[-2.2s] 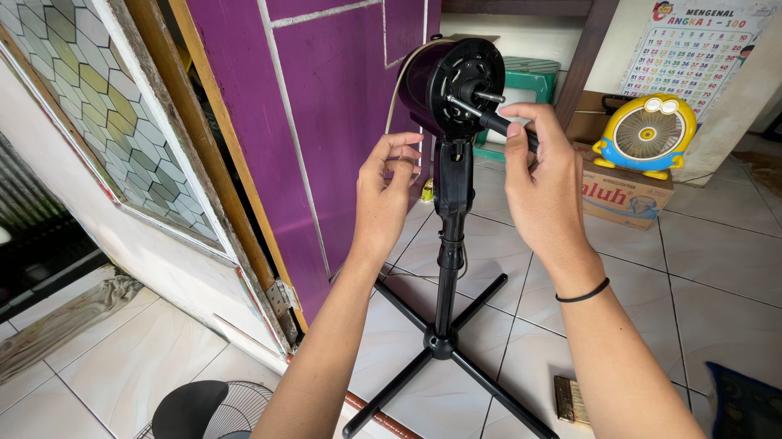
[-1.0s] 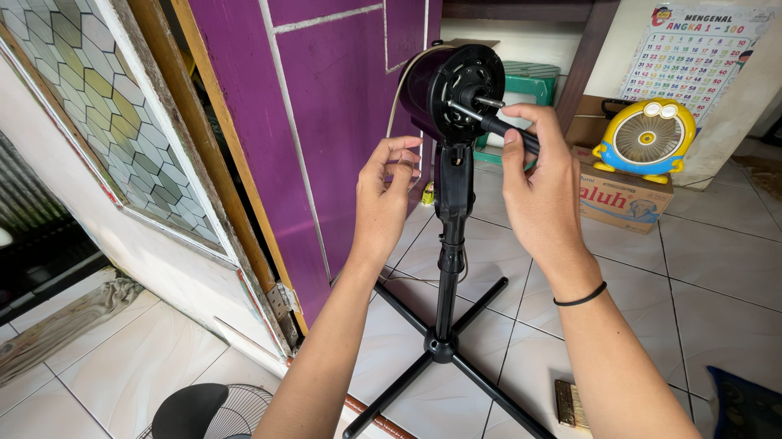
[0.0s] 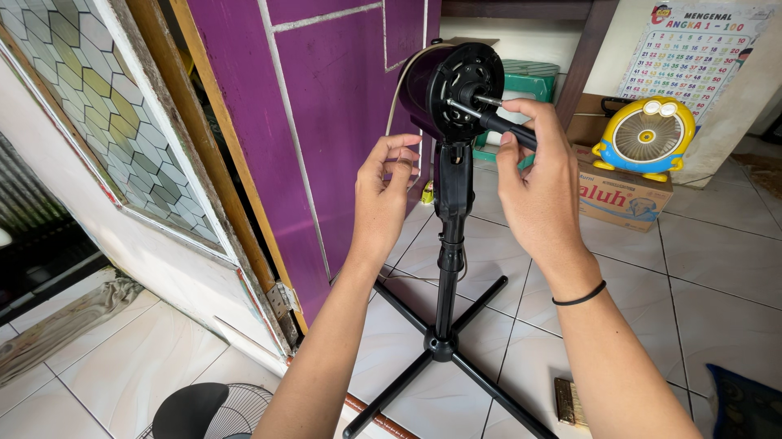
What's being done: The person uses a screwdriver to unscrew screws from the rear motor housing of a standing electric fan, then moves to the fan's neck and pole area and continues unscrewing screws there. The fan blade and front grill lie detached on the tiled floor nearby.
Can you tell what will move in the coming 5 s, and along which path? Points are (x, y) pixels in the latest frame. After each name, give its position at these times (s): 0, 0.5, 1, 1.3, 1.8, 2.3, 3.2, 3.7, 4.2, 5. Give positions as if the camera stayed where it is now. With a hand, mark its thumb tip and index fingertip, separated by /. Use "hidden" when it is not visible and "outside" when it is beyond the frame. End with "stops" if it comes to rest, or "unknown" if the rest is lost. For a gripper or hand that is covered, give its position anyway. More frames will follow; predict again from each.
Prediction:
left hand: (408, 158)/(421, 142) (408, 161)/(416, 131) (432, 175)/(421, 122) (436, 176)/(422, 124) (452, 164)/(434, 127) (455, 168)/(437, 128) (436, 162)/(424, 119) (433, 160)/(424, 118) (430, 161)/(419, 119) (404, 157)/(401, 117)
right hand: (503, 133)/(509, 103) (503, 132)/(502, 117) (507, 133)/(507, 106) (503, 135)/(506, 107) (516, 122)/(510, 108) (525, 123)/(521, 109) (521, 129)/(527, 104) (516, 124)/(511, 116) (512, 132)/(516, 107) (518, 131)/(511, 122)

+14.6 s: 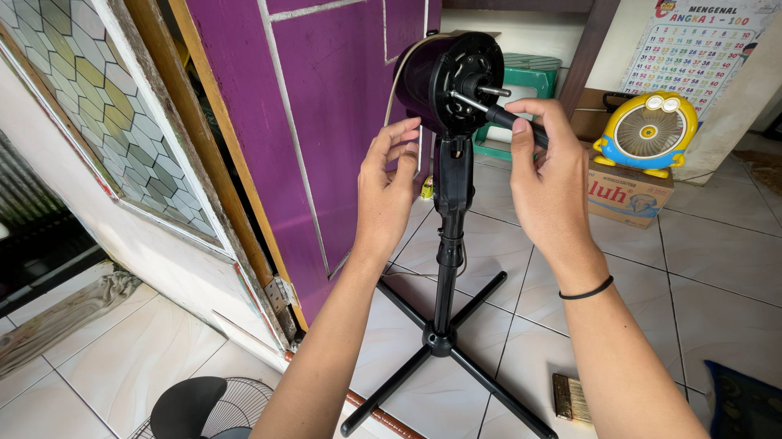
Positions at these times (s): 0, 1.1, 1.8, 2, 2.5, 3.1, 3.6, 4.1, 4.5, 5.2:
black-handled screwdriver: (500, 116) (501, 118) (501, 113) (502, 115) (500, 114) (499, 95) (505, 107) (505, 109) stops
left hand: (411, 148)/(418, 119) (412, 148)/(421, 121) (410, 151)/(421, 120) (413, 150)/(419, 122) (419, 151)/(418, 113) (447, 152)/(430, 102) (443, 145)/(429, 101) (454, 122)/(447, 38) (452, 122)/(449, 39) (460, 125)/(453, 33)
right hand: (515, 121)/(511, 109) (517, 120)/(512, 111) (512, 124)/(519, 97) (517, 124)/(516, 109) (504, 122)/(502, 99) (504, 93)/(509, 81) (506, 91)/(508, 90) (512, 112)/(521, 103) (511, 113)/(511, 105) (511, 111)/(514, 104)

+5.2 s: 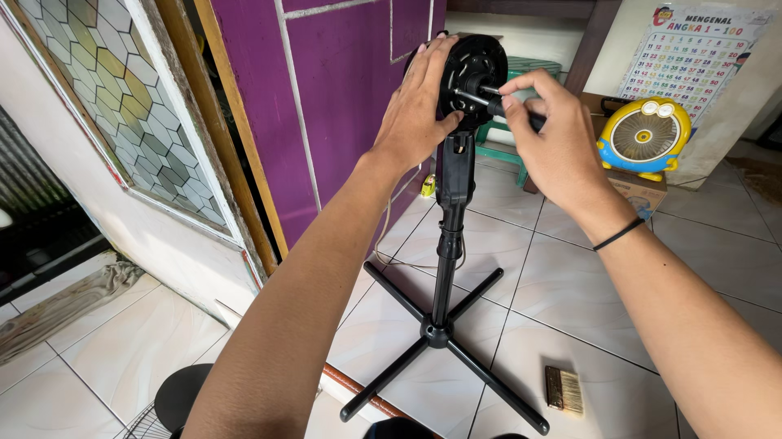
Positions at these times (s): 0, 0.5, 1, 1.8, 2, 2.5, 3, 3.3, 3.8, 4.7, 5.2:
black-handled screwdriver: (499, 107) (501, 102) (498, 105) (496, 102) (497, 106) (497, 102) (494, 106) (482, 107) (483, 106) (459, 177) (447, 201)
small metal screw: hidden hidden hidden hidden hidden hidden (457, 90) (455, 90) (459, 90) (431, 150) (418, 176)
left hand: (460, 119)/(455, 32) (459, 121)/(452, 35) (459, 120)/(452, 36) (458, 120)/(452, 35) (457, 121)/(452, 37) (457, 120)/(453, 36) (458, 120)/(455, 37) (457, 120)/(451, 37) (457, 121)/(453, 39) (391, 201)/(376, 147) (365, 216)/(354, 175)
right hand: (506, 103)/(509, 97) (502, 104)/(514, 89) (506, 98)/(506, 93) (501, 105)/(504, 88) (507, 88)/(499, 92) (499, 101)/(505, 84) (486, 116)/(473, 88) (482, 117)/(462, 86) (477, 110)/(459, 93) (464, 186)/(438, 149) (453, 211)/(425, 177)

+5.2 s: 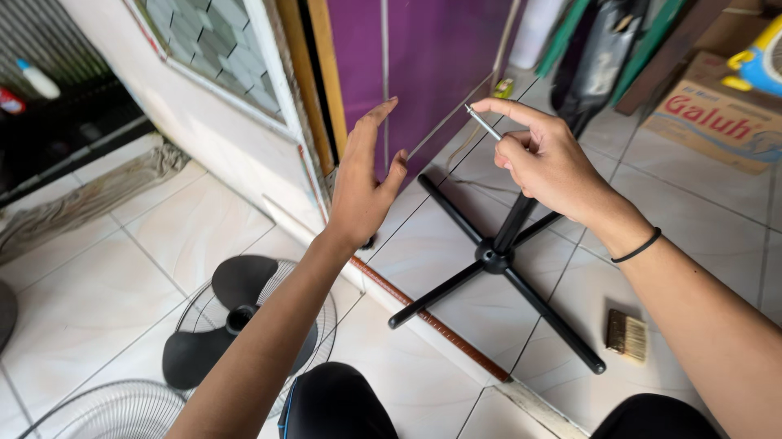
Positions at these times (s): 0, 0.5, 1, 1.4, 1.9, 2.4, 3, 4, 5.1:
black-handled screwdriver: (500, 138) (504, 160) (497, 153) hidden hidden hidden (514, 167) (591, 55) (592, 40)
small metal screw: (467, 106) (466, 133) hidden hidden hidden hidden hidden hidden hidden
left hand: (403, 153)/(392, 103) (412, 143)/(404, 88) (448, 139)/(438, 94) (448, 141)/(438, 95) (447, 141)/(436, 97) (443, 145)/(433, 101) (439, 157)/(433, 123) (508, 67)/outside (508, 49)/outside
right hand: (506, 150)/(474, 109) (492, 164)/(474, 132) (483, 161)/(476, 125) (485, 153)/(474, 113) (483, 153)/(473, 111) (498, 158)/(484, 122) (512, 175)/(496, 133) (582, 56)/(568, 45) (579, 40)/(571, 32)

